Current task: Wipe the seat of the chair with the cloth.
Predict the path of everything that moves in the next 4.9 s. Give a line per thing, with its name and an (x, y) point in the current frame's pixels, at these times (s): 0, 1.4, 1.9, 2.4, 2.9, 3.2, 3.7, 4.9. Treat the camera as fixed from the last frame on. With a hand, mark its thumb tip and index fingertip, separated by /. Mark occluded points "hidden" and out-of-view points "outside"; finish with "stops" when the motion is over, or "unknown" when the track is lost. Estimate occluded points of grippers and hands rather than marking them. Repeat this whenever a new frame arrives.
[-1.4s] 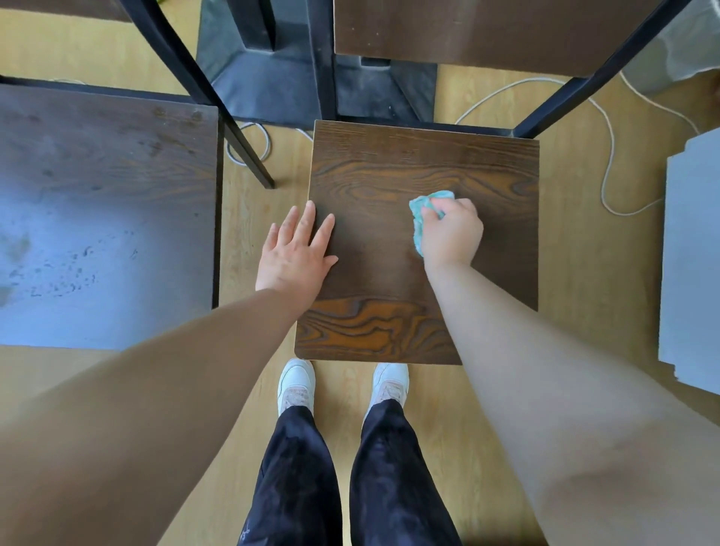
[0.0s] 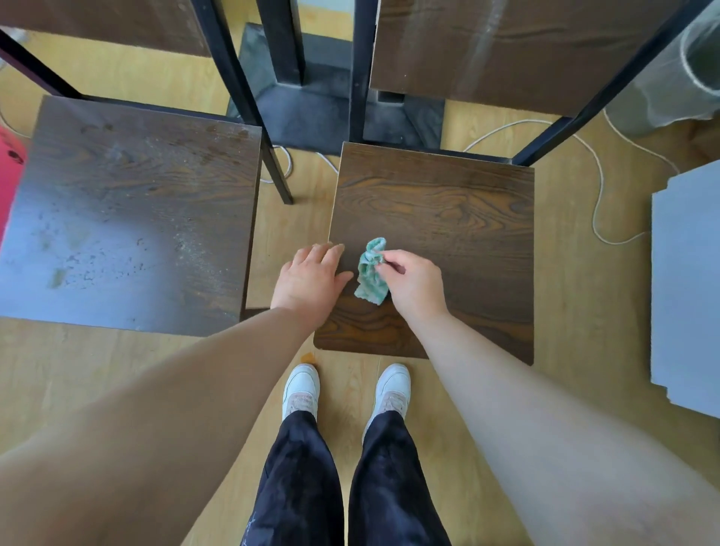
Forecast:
teal and white striped cloth: (372, 271) (452, 245) (466, 195) (451, 265) (446, 269) (444, 268) (445, 266) (411, 266)
left hand: (346, 267)/(337, 240) (394, 224)/(399, 227) (397, 195)/(404, 191) (395, 279)/(398, 277) (383, 268)/(373, 242) (372, 268)/(360, 234) (363, 273)/(351, 238) (358, 273)/(348, 234)
right hand: (382, 262)/(384, 251) (503, 235)/(495, 231) (529, 198)/(521, 186) (508, 293)/(491, 279) (499, 281)/(498, 293) (483, 281)/(486, 295) (490, 268)/(490, 253) (402, 285)/(418, 256)

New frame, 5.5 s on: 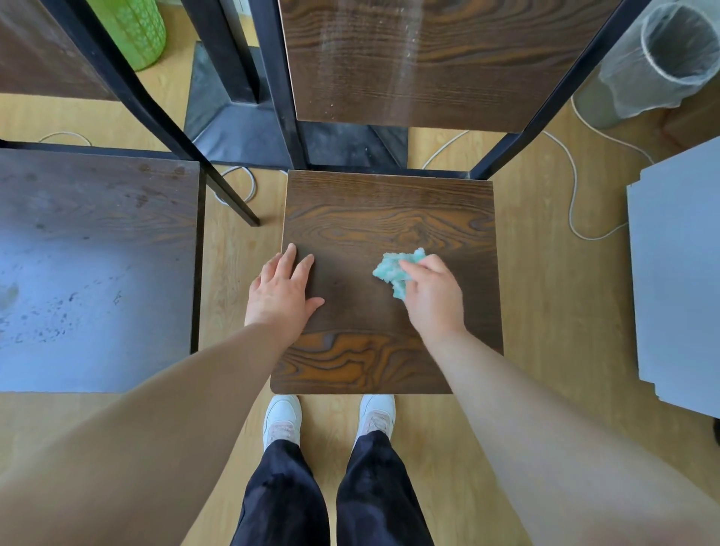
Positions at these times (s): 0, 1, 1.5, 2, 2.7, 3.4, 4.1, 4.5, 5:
teal and white striped cloth: (398, 271) (394, 182) (300, 192) (294, 274) (298, 364) (351, 187) (331, 326) (327, 368) (446, 174)
left hand: (320, 294)/(305, 250) (305, 269)/(287, 225) (266, 278)/(249, 234) (263, 288)/(246, 241) (283, 300)/(266, 255) (286, 278)/(270, 236) (293, 291)/(278, 249) (309, 299)/(295, 255) (328, 256)/(311, 209)
right hand: (413, 281)/(406, 262) (396, 188)/(409, 172) (310, 207)/(305, 183) (297, 296)/(296, 272) (304, 373)/(299, 353) (352, 203)/(354, 185) (336, 347)/(329, 324) (339, 387)/(332, 370) (447, 179)/(451, 163)

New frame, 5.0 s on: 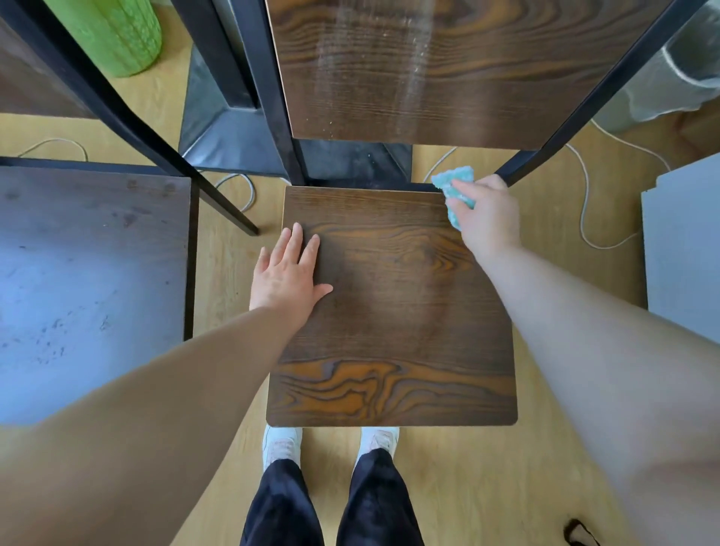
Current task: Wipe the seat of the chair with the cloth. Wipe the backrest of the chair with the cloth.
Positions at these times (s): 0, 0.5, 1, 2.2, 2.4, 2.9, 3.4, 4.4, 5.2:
teal and white striped cloth: (456, 190) (398, 239) (344, 372) (367, 193) (311, 191) (280, 242) (281, 397) (351, 203) outside
left hand: (328, 278)/(310, 228) (328, 279)/(312, 228) (308, 301)/(293, 253) (280, 300)/(261, 254) (269, 305)/(252, 259) (253, 287)/(234, 244) (275, 284)/(264, 241) (307, 292)/(297, 243) (313, 272)/(298, 209)
right hand: (456, 196)/(461, 178) (403, 258)/(400, 243) (360, 402)/(351, 378) (367, 196)/(379, 189) (310, 202)/(316, 190) (286, 261)/(285, 254) (301, 417)/(285, 402) (358, 223)/(353, 193) outside

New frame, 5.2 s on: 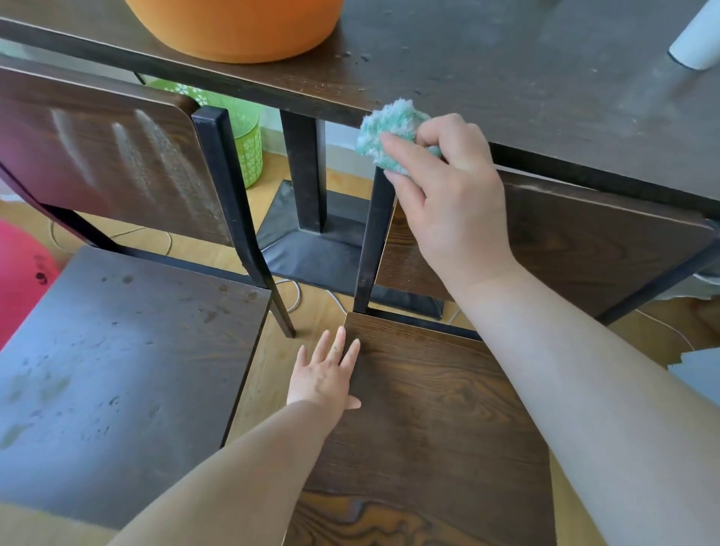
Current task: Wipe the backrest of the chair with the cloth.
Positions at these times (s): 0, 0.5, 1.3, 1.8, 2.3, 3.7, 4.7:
teal and white striped cloth: (391, 135) (389, 157) (377, 260) (442, 161) (409, 269) (452, 256) (564, 205)
left hand: (358, 395)/(356, 334) (357, 385)/(357, 321) (356, 381)/(356, 321) (357, 383)/(356, 321) (356, 384)/(356, 321) (394, 408)/(384, 338) (394, 406)/(384, 338)
right hand: (405, 170)/(402, 140) (394, 182)/(394, 158) (376, 290)/(377, 269) (446, 187)/(448, 165) (411, 293)/(414, 281) (453, 286)/(458, 262) (554, 236)/(567, 210)

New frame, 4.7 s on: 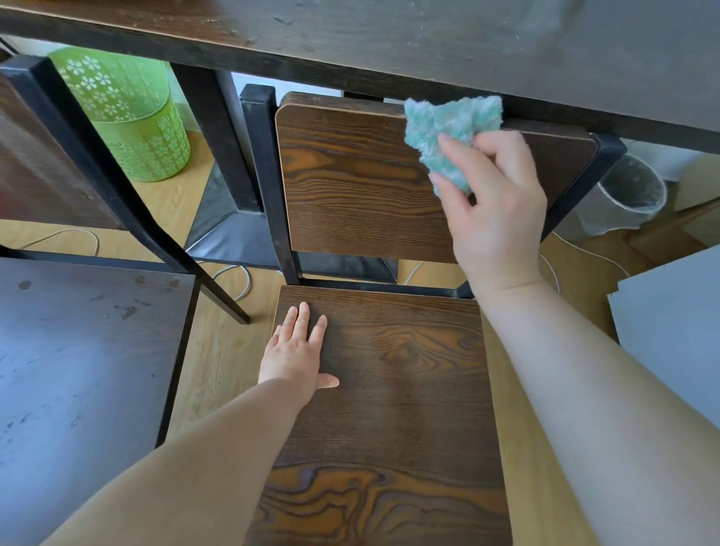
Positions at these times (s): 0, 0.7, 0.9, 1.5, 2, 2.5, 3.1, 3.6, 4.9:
teal and white striped cloth: (450, 134) (404, 259) (432, 236) (516, 138) (448, 253) (567, 147) (500, 236) (589, 179) (523, 249)
left hand: (339, 372)/(321, 306) (336, 372)/(320, 307) (337, 372)/(320, 308) (337, 371)/(320, 308) (336, 370)/(320, 309) (338, 371)/(321, 309) (338, 372)/(320, 309) (415, 356)/(385, 302) (409, 368)/(392, 312)
right hand: (445, 169)/(455, 139) (409, 285)/(409, 264) (432, 265)/(438, 243) (494, 172)/(512, 153) (450, 273)/(450, 264) (553, 180)/(568, 160) (503, 262)/(498, 250) (580, 208)/(587, 188) (529, 267)/(525, 255)

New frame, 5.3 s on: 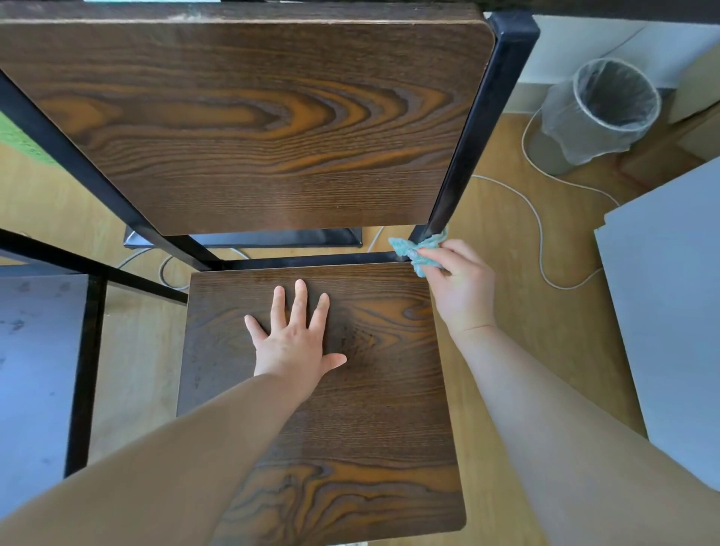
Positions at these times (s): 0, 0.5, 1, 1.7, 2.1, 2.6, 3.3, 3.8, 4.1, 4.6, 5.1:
teal and white striped cloth: (417, 251) (410, 262) (388, 276) (249, 304) (189, 354) (379, 232) outside outside outside outside outside
left hand: (346, 348)/(322, 288) (344, 348)/(322, 288) (280, 343)/(252, 290) (173, 364)/(136, 315) (132, 374)/(89, 322) (185, 348)/(133, 285) (197, 320)/(133, 256) (199, 326)/(143, 265) (182, 315)/(130, 253) (149, 310)/(105, 248) (110, 300)/(68, 239)
right hand: (429, 264)/(423, 250) (416, 273)/(413, 258) (380, 290)/(391, 273) (243, 322)/(255, 300) (192, 373)/(194, 359) (381, 241)/(395, 215) outside outside outside outside outside

